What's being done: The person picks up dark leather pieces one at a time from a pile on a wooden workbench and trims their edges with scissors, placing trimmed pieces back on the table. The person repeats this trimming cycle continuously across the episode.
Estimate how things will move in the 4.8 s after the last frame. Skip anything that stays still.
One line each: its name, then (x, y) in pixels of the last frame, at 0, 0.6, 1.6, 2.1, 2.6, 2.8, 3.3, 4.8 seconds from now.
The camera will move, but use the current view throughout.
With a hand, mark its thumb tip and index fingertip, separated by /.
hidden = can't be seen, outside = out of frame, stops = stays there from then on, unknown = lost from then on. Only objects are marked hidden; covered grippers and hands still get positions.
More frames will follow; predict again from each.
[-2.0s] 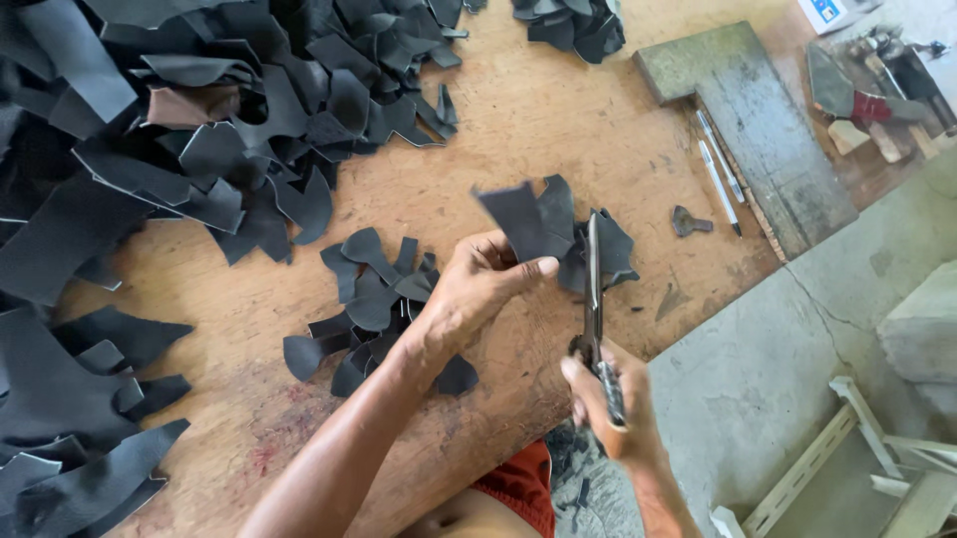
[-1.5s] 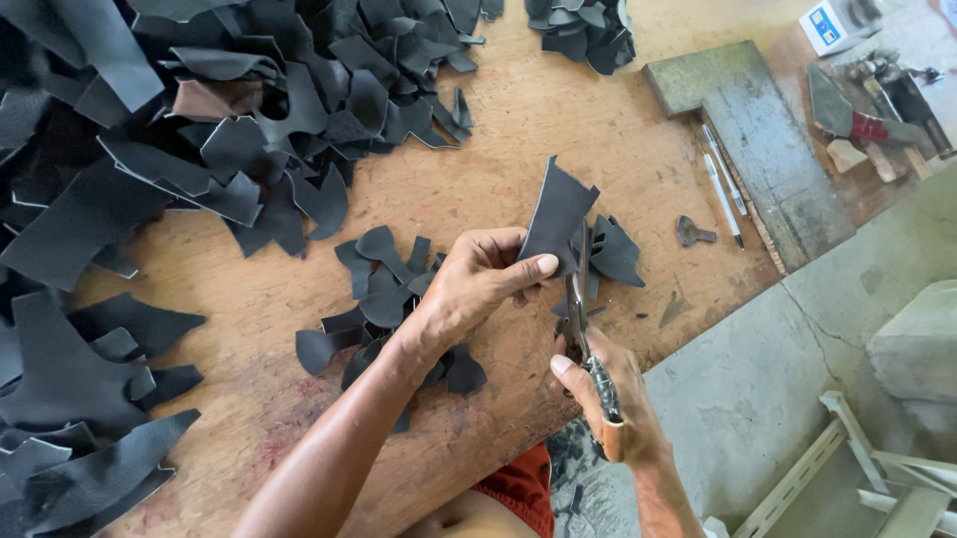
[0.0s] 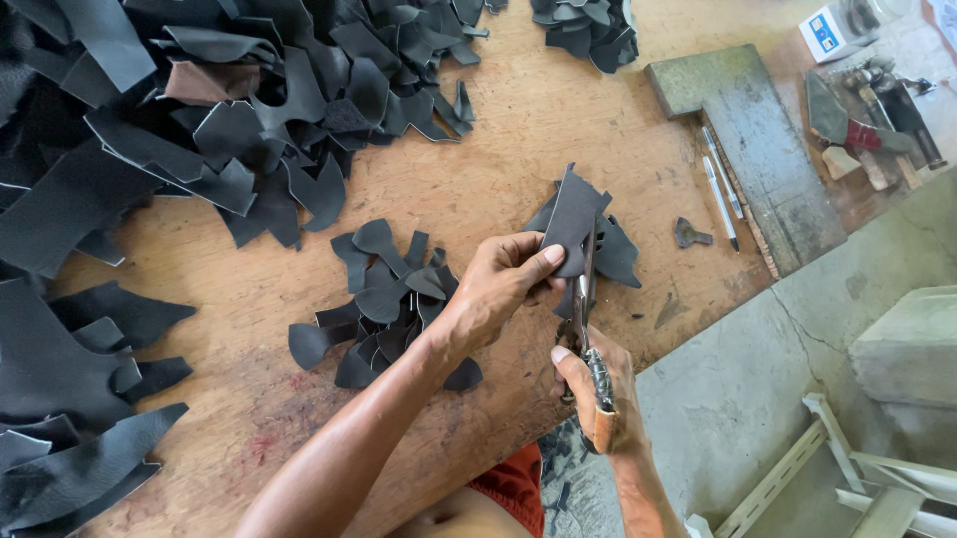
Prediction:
dark leather piece: (573, 221) (586, 218) (591, 219) (594, 218) (599, 222) (597, 224) (598, 233) (580, 251)
left hand: (562, 250)/(573, 255) (575, 247)/(581, 261) (576, 243)/(578, 263) (577, 243)/(568, 265) (580, 246)/(576, 266) (581, 245)/(574, 265) (579, 253)/(577, 269) (568, 261)/(560, 260)
right hand: (561, 348)/(560, 363) (575, 352)/(575, 370) (574, 344)/(576, 356) (577, 349)/(577, 361) (577, 348)/(574, 356) (579, 350)/(579, 360) (588, 362)/(585, 371) (576, 359)/(571, 360)

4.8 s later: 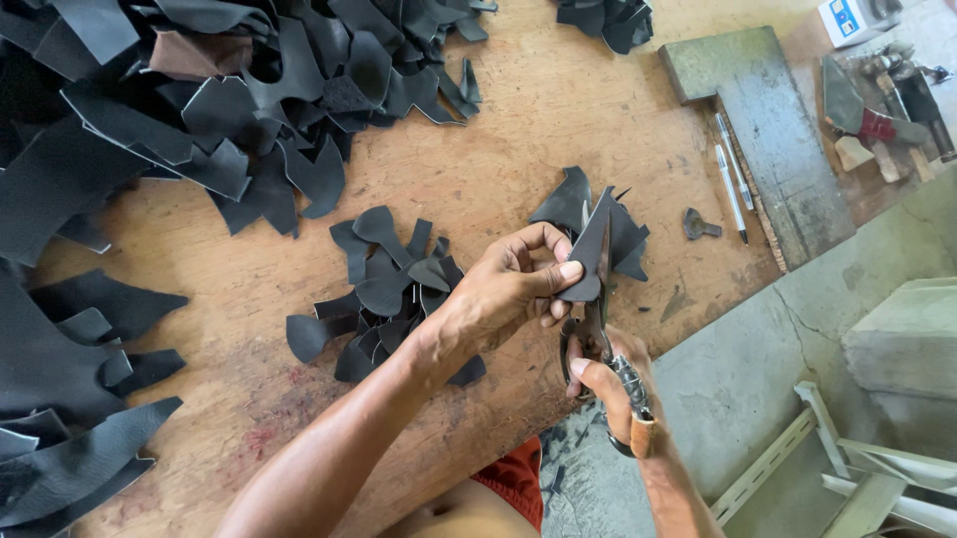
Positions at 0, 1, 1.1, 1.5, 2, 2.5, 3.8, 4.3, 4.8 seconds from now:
large metal scissors with wrapped handle: (595, 321) (592, 331) (588, 335) (599, 333) (583, 325) (582, 336) (606, 344) (592, 339) (568, 333)
dark leather piece: (589, 254) (589, 262) (584, 269) (594, 275) (580, 268) (575, 249) (559, 277) (548, 235) (537, 244)
left hand: (576, 264)/(567, 262) (577, 273)/(572, 277) (580, 264)/(581, 275) (592, 271)/(591, 287) (576, 267)/(578, 282) (572, 257)/(572, 264) (569, 297)/(565, 269) (559, 259)/(562, 244) (545, 278)/(538, 251)
right hand: (581, 364)/(575, 364) (572, 361)/(563, 365) (571, 372)/(560, 373) (577, 352)/(563, 350) (567, 351)/(551, 344) (571, 383)/(552, 381) (584, 383)/(590, 400) (583, 383)/(576, 390) (551, 375)/(551, 377)

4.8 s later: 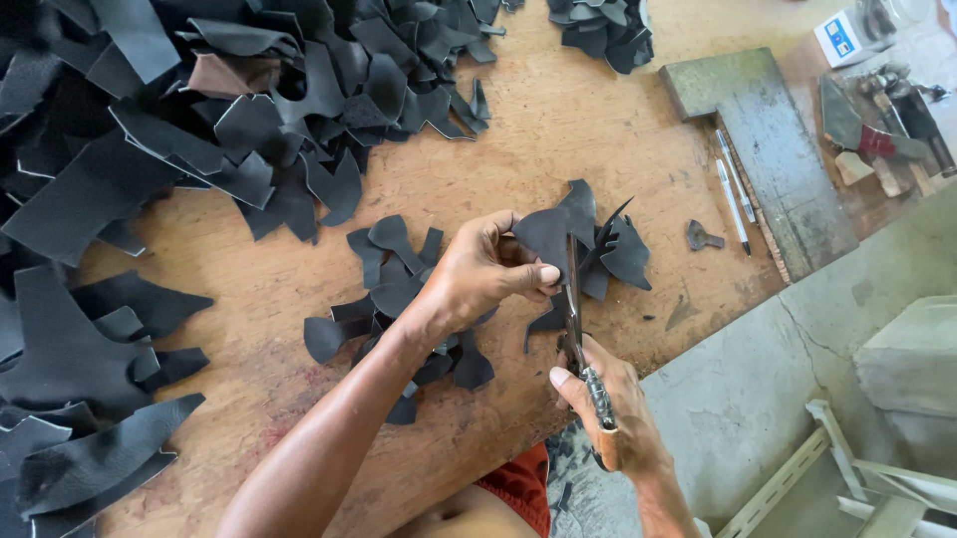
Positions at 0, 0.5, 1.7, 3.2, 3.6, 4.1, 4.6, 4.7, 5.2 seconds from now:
dark leather piece: (546, 239) (544, 242) (543, 242) (546, 249) (542, 249) (548, 251) (545, 253) (544, 256) (560, 265)

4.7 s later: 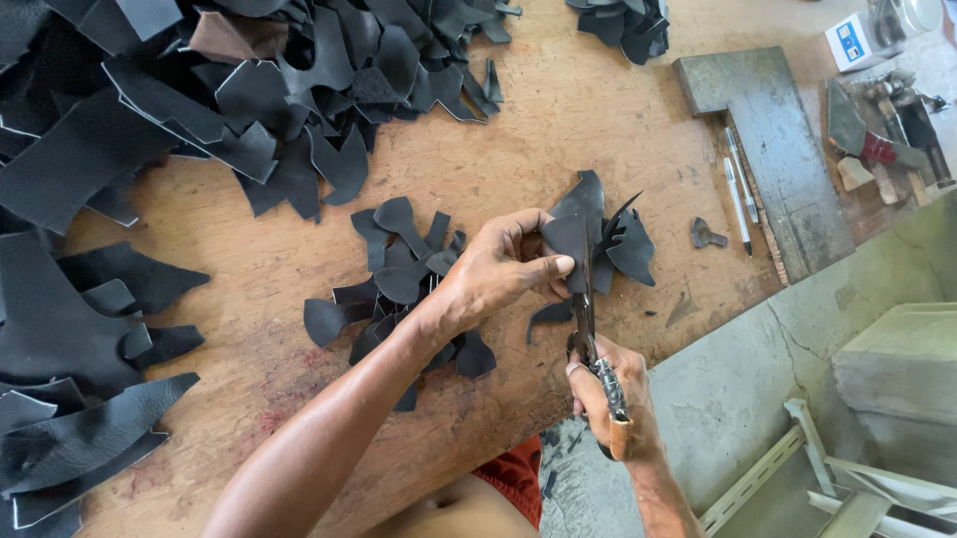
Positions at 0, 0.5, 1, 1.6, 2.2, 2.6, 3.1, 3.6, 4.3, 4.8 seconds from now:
large metal scissors with wrapped handle: (585, 320) (594, 322) (610, 323) (604, 327) (602, 335) (601, 334) (610, 326) (613, 329) (609, 356) (651, 343)
dark leather piece: (568, 242) (582, 253) (597, 256) (592, 259) (593, 262) (601, 274) (603, 276) (598, 282) (584, 315) (526, 300)
left hand: (573, 261)/(573, 245) (583, 250)/(581, 245) (596, 252)/(594, 248) (589, 253)/(582, 253) (584, 264)/(577, 263) (605, 260)/(601, 263) (607, 254)/(611, 255) (602, 257)/(612, 256) (606, 293)/(608, 300) (578, 268)/(577, 275)
right hand: (574, 363)/(571, 376) (575, 357)/(571, 363) (597, 359)/(586, 356) (589, 362)/(585, 366) (581, 356)/(578, 367) (583, 359)/(581, 374) (588, 343)/(582, 350) (597, 355)/(600, 364) (599, 388)/(597, 406) (631, 378)/(625, 377)

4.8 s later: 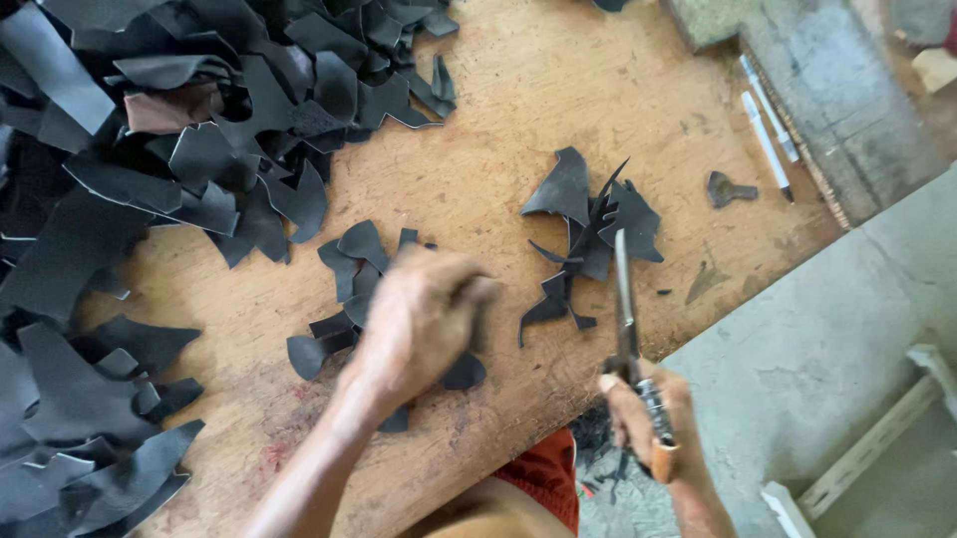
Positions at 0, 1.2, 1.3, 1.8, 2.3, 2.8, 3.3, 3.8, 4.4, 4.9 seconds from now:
large metal scissors with wrapped handle: (628, 341) (704, 300) (714, 305) (817, 336) (698, 318) (647, 320) (594, 313) (572, 314) (546, 341) (554, 330)
dark leather piece: (481, 311) (451, 274) stops
dark triangular leather piece: (559, 188) (559, 188) (559, 188) (559, 188) (573, 180) (552, 236) (513, 235) (513, 241) (535, 249) (533, 249)
thin dark leather offcut strips: (579, 251) (628, 231) (641, 228) hidden hidden hidden hidden hidden hidden hidden
left hand: (488, 285)/(492, 291) (595, 274)/(603, 266) (622, 273)/(619, 266) (682, 404)/(707, 373) (612, 200)/(589, 169) (569, 230)/(560, 216) (482, 234)/(488, 228) (497, 245)/(509, 241) (503, 278)/(516, 284) (514, 277)/(526, 281)
right hand: (606, 384)/(602, 381) (673, 328)/(669, 338) (678, 332)/(679, 340) (758, 364)/(751, 374) (665, 345)/(667, 356) (619, 351)/(627, 366) (573, 351)/(581, 357) (554, 353)/(563, 362) (526, 383)/(537, 377) (538, 371)/(546, 372)

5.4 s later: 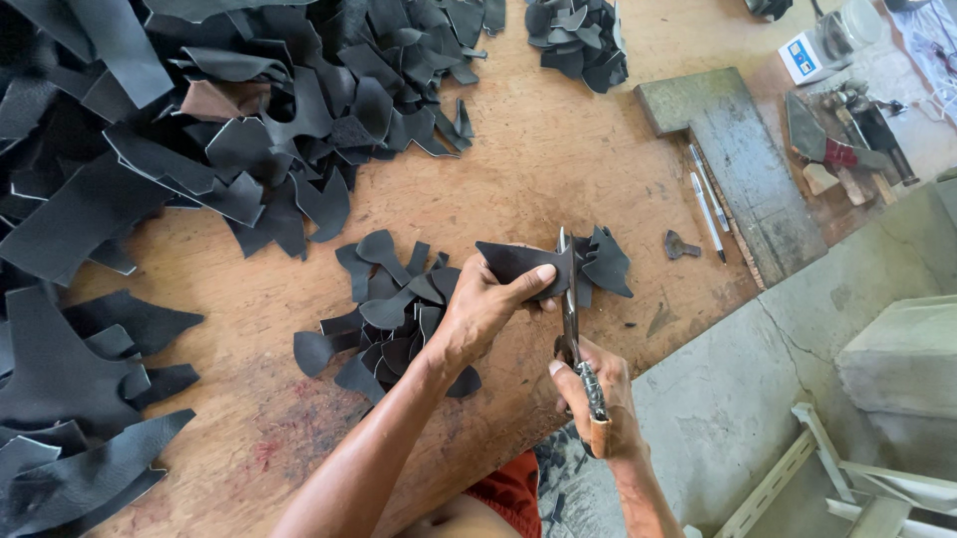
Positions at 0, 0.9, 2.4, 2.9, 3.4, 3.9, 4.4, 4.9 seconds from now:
large metal scissors with wrapped handle: (571, 326) (602, 362) (599, 331) (589, 331) (584, 332) (580, 335) (603, 339) (601, 343)
dark triangular leather piece: (525, 267) (581, 312) (598, 245) (585, 246) (580, 250) (580, 253) (600, 274) (599, 278)
left hand: (551, 269)/(557, 278) (603, 333)/(593, 315) (592, 273)/(595, 249) (580, 273)/(582, 245) (574, 276)/(577, 248) (571, 260)/(568, 252) (595, 280)/(595, 268) (593, 282)/(593, 276)
right hand: (556, 362)/(551, 365) (584, 399)/(575, 401) (578, 362)/(578, 359) (574, 365)/(573, 375) (569, 368)/(564, 378) (564, 372)/(562, 384) (588, 368)/(579, 359) (586, 374)/(579, 366)

